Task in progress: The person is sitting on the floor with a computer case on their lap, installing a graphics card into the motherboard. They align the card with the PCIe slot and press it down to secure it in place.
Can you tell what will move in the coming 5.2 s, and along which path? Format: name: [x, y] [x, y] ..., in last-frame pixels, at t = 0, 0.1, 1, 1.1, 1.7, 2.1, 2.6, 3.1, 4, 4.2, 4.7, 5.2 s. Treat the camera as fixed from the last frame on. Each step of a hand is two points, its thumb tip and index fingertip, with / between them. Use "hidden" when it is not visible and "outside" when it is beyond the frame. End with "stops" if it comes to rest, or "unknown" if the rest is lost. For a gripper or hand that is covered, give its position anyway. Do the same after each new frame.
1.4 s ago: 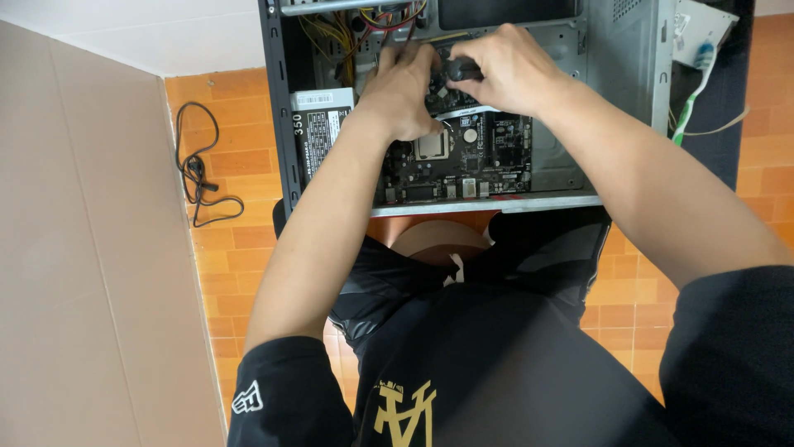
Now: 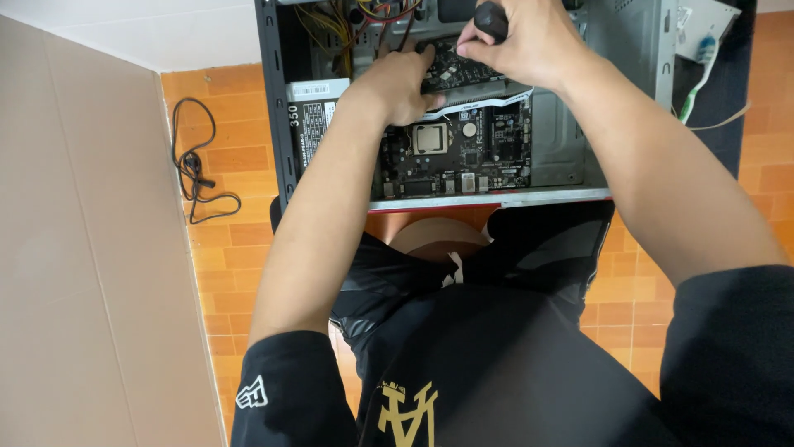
black ASUS graphics card: [462, 67] [460, 70] [453, 82] [453, 83] [450, 86] [447, 88] [446, 90] [444, 88] [450, 82] [451, 81] [453, 78] [450, 72]
black-handled screwdriver: [489, 21] [487, 25] [470, 47] [469, 49] [467, 69] [465, 79] [463, 84] [456, 87] [460, 66] [463, 65] [469, 56] [448, 106]
left hand: [442, 99]/[431, 46] [438, 105]/[432, 46] [434, 136]/[423, 46] [436, 138]/[419, 50] [441, 142]/[426, 43] [439, 140]/[428, 28] [442, 139]/[428, 33] [440, 139]/[429, 27] [440, 142]/[428, 47] stops
right hand: [462, 46]/[497, 50] [460, 52]/[498, 52] [455, 74]/[484, 71] [453, 78]/[487, 71] [451, 96]/[460, 91] [446, 100]/[476, 99] [447, 102]/[474, 101] [449, 109]/[447, 79] [444, 107]/[467, 96] [442, 107]/[469, 94] [455, 104]/[480, 84] [448, 130]/[449, 109]

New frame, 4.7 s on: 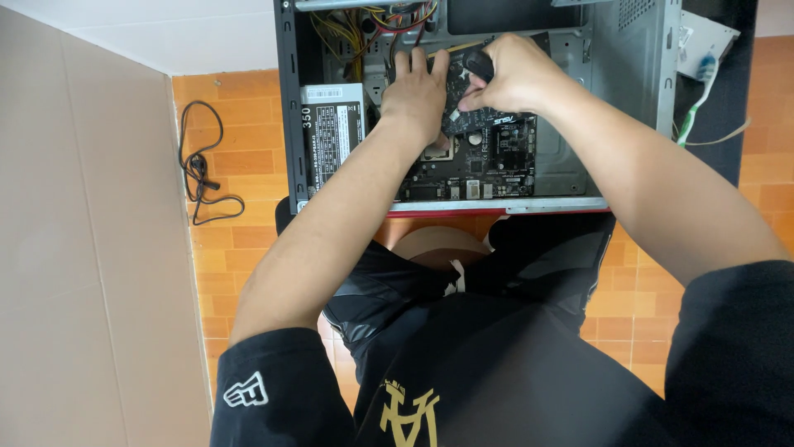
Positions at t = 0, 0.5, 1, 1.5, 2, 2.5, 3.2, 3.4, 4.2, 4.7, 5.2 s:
black-handled screwdriver: [478, 66] [456, 113] [467, 69] [466, 72] [467, 70] [460, 77] [466, 77] [472, 75] [491, 64] stops
left hand: [448, 149]/[436, 57] [444, 145]/[434, 56] [445, 150]/[434, 60] [446, 149]/[433, 61] [449, 148]/[434, 59] [448, 149]/[434, 56] [457, 135]/[436, 59] [446, 111]/[436, 77] [452, 110]/[452, 107] [453, 107]/[453, 108] [460, 105]/[452, 108]
right hand: [462, 112]/[487, 92] [455, 136]/[456, 116] [454, 103]/[476, 98] [456, 109]/[480, 92] [457, 110]/[479, 92] [459, 108]/[475, 99] [459, 111]/[477, 105] [465, 106]/[482, 95] [470, 110]/[506, 81] [467, 109]/[503, 87] [454, 109]/[503, 58]

